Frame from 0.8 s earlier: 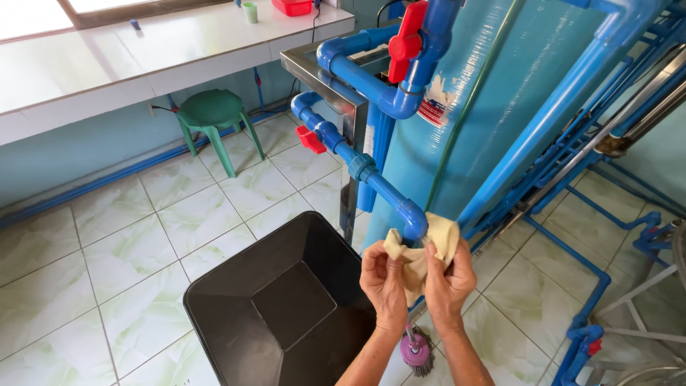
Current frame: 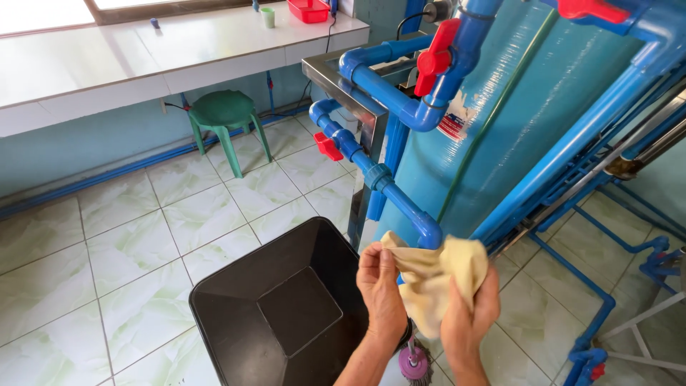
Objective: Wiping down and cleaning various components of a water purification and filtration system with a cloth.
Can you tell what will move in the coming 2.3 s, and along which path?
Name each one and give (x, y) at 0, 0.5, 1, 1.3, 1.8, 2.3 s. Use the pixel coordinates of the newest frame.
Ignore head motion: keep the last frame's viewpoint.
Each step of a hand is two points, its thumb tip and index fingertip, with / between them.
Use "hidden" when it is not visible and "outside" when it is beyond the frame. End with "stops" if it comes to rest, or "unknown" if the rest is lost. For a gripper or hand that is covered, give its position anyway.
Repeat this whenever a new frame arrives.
pale yellow cloth: (437, 273) (388, 257) (407, 271) (403, 267) (391, 259) (418, 243)
left hand: (385, 250)/(384, 246) (397, 196)/(399, 189) (379, 214)/(372, 202) (367, 198)/(379, 197) (374, 189)/(388, 186) (372, 200)/(385, 199)
right hand: (455, 273)/(466, 255) (431, 278)/(423, 258) (427, 270)/(418, 256) (421, 277)/(410, 263) (403, 290)/(395, 282) (463, 210)/(451, 186)

